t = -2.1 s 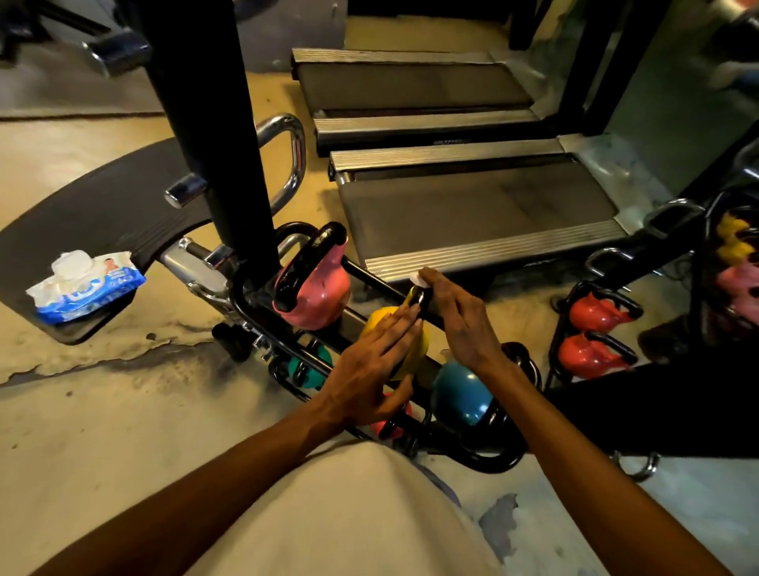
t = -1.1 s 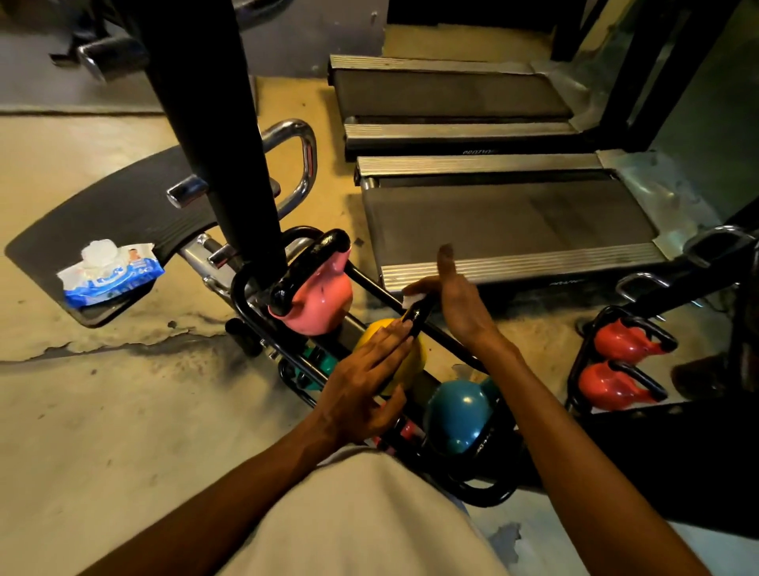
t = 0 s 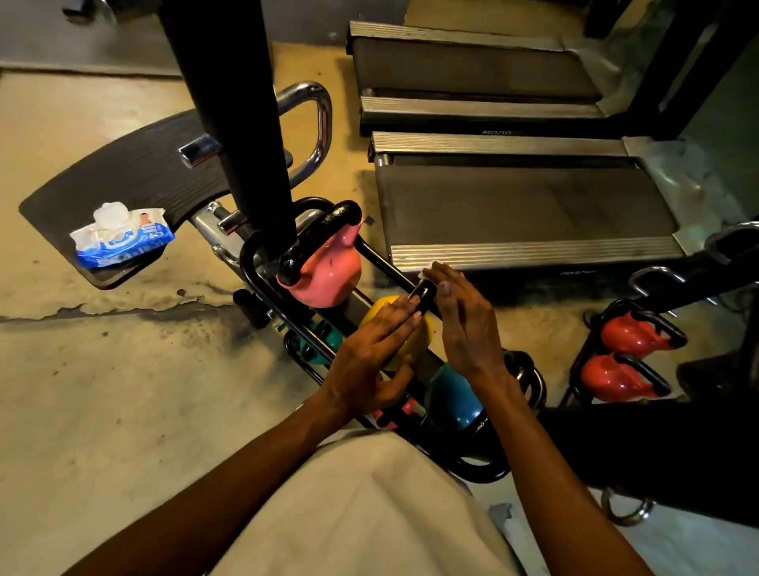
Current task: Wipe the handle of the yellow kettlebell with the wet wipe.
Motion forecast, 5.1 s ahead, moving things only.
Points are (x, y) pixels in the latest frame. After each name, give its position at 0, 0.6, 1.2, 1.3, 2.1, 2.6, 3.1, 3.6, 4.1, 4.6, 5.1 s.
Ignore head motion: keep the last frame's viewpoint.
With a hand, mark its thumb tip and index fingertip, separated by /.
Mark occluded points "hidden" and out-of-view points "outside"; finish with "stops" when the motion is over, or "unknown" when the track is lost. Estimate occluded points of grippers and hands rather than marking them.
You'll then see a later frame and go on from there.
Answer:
white wet wipe: (428, 272) (428, 272) (439, 292) (425, 296) (431, 309) (410, 340) (425, 321) (411, 338) (417, 336) (391, 353) (402, 347)
left hand: (407, 355)/(417, 310) (392, 362)/(404, 322) (389, 354)/(403, 323) (386, 355)/(402, 326) (388, 353)/(403, 326) (391, 356)/(407, 327) (386, 354)/(403, 330) (391, 313)/(427, 294) (380, 309)/(424, 293) (382, 306)/(423, 294) (380, 301)/(422, 292)
right hand: (444, 282)/(427, 271) (434, 301)/(424, 277) (488, 277)/(432, 281) (491, 276)/(430, 287) (493, 280)/(430, 304) (469, 296)/(414, 328) (491, 291)/(416, 314) (477, 310)/(406, 328) (483, 342)/(425, 334) (432, 332)/(415, 334) (461, 332)/(405, 328)

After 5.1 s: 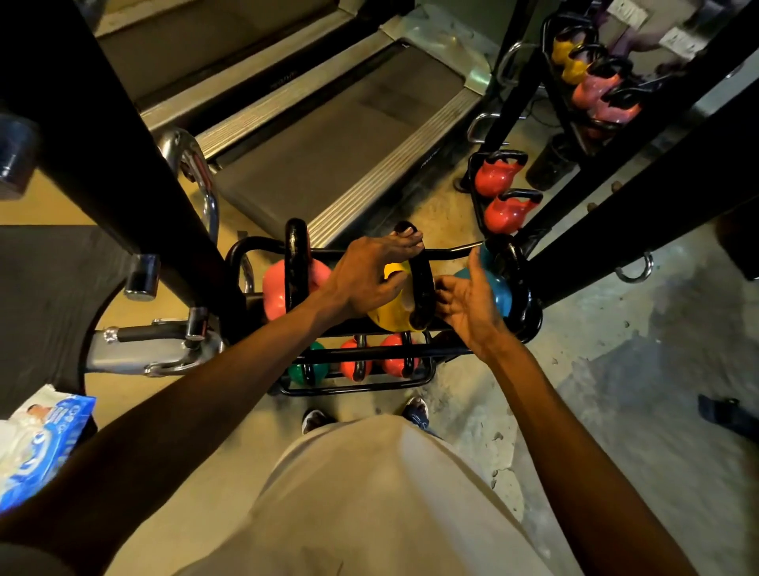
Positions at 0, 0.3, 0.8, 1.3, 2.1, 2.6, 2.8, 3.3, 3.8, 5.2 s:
white wet wipe: (436, 297) (435, 290) (420, 316) (418, 288) (420, 270) (407, 229) (417, 220) (432, 271) (435, 279) (444, 264)
left hand: (402, 276)/(420, 246) (400, 275)/(421, 246) (395, 272)/(421, 248) (391, 269)/(420, 248) (387, 273)/(406, 235) (390, 279)/(407, 238) (401, 272)/(418, 233) (412, 265)/(418, 235) (418, 271)/(430, 239) (412, 275)/(418, 234)
right hand: (475, 250)/(421, 283) (435, 316)/(437, 284) (409, 377)/(415, 323) (403, 346)/(409, 295) (400, 335)/(409, 276) (410, 239)/(412, 219) (439, 187)/(402, 229) (456, 218)/(407, 264) (471, 219)/(420, 274) (464, 256)/(430, 258)

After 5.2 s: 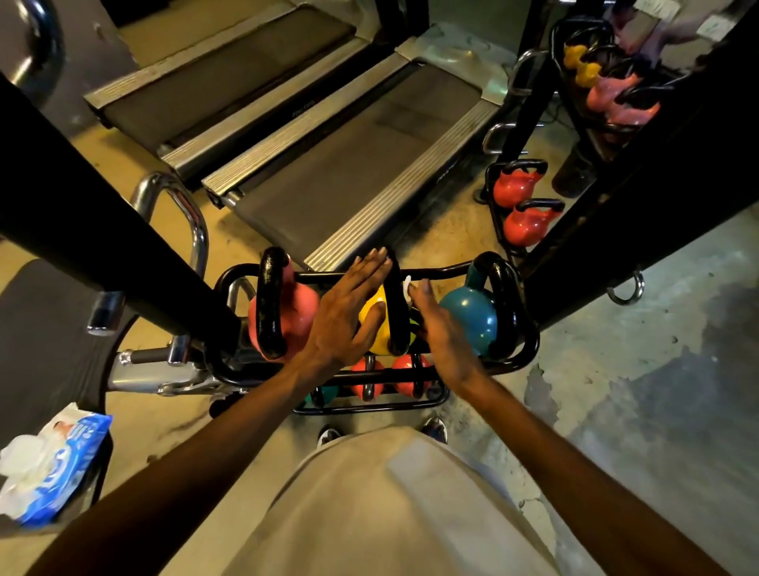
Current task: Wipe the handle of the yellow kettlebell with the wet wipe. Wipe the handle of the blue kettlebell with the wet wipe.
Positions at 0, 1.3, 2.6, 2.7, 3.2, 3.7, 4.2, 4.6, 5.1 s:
white wet wipe: (409, 289) (409, 278) (488, 272) (505, 272) (504, 289) (526, 290) (514, 273) (504, 254) (484, 258)
left hand: (380, 300)/(385, 259) (388, 335)/(398, 298) (473, 357)/(464, 309) (486, 362)/(480, 313) (516, 391)/(516, 339) (527, 371)/(516, 313) (534, 348)/(524, 291) (532, 335)/(522, 284) (526, 329)/(518, 287)
right hand: (422, 282)/(401, 282) (407, 274)/(401, 279) (500, 276)/(493, 258) (515, 277)/(506, 257) (515, 311)/(501, 278) (554, 245)/(495, 291) (544, 225)/(496, 274) (537, 198)/(496, 255) (486, 206)/(470, 260)

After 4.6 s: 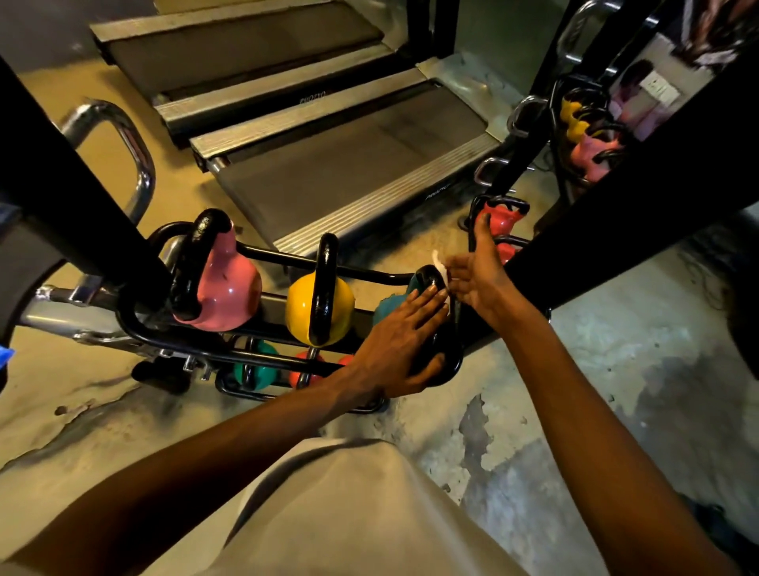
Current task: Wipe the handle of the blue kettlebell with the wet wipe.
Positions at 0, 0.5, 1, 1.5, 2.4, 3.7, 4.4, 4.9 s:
white wet wipe: (440, 268) (418, 267) (429, 277) (438, 285) hidden (443, 349) (432, 345) (420, 347)
left hand: (445, 351)/(447, 300) (442, 344)/(444, 302) (439, 343)/(443, 301) (440, 336)/(447, 303) (439, 338)/(449, 303) (424, 322)/(448, 314) (406, 325)/(453, 307) (409, 316)/(455, 305)
right hand: (477, 221)/(435, 268) (425, 215)/(409, 267) (405, 228)/(416, 280) (476, 242)/(432, 287) (474, 280)/(423, 303) (498, 346)/(438, 329) (370, 361)/(435, 353) (350, 382)/(407, 352)

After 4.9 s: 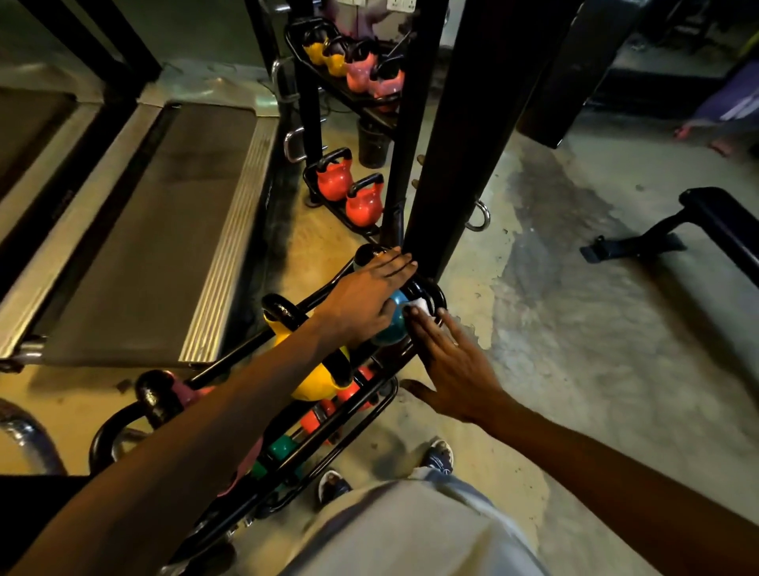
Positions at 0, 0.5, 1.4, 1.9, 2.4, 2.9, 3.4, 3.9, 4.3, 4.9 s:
white wet wipe: (419, 308) (417, 305) (427, 287) (425, 306) (413, 303) (390, 266) (361, 252) (396, 250) (406, 260) (384, 261)
left hand: (392, 294)/(414, 256) (388, 292)/(413, 254) (387, 301)/(411, 260) (388, 297)/(413, 258) (392, 298)/(414, 254) (360, 272)/(379, 249) (351, 303)/(363, 266) (395, 308)/(389, 251) (407, 312)/(387, 251) (413, 380)/(392, 321)
right hand: (400, 381)/(412, 321) (410, 376)/(414, 314) (443, 255)/(415, 272) (392, 353)/(425, 309) (406, 368)/(414, 315) (389, 328)/(382, 276) (368, 261)/(358, 257) (395, 234)/(381, 254) (410, 268)/(395, 268) (394, 295)/(380, 271)

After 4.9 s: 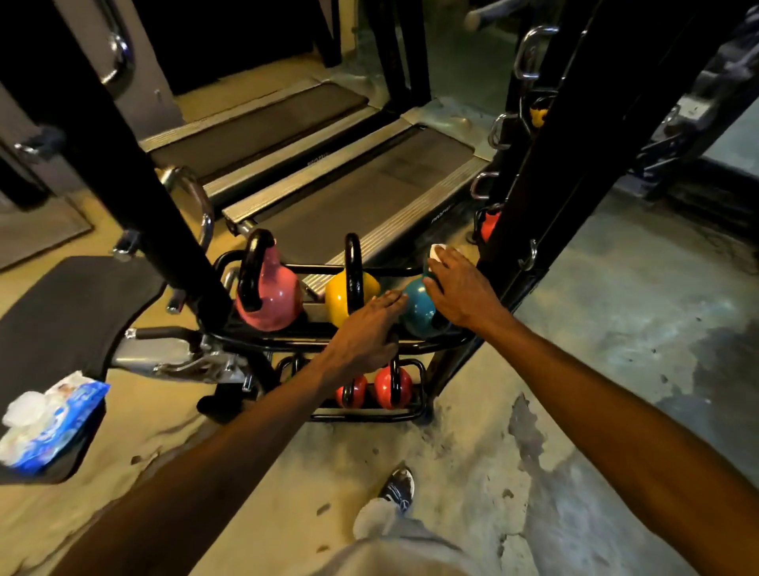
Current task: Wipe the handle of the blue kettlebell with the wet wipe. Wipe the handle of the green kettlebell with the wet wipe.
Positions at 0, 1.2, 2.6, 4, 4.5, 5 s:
white wet wipe: (436, 252) (384, 386) (312, 371) (295, 359) (294, 362) (293, 367)
left hand: (391, 337)/(406, 288) (329, 428)/(322, 385) (304, 401)/(294, 383) (308, 389)/(299, 372) unknown
right hand: (426, 278)/(431, 260) (387, 390)/(391, 380) (316, 368)/(316, 363) (304, 343)/(292, 357) unknown

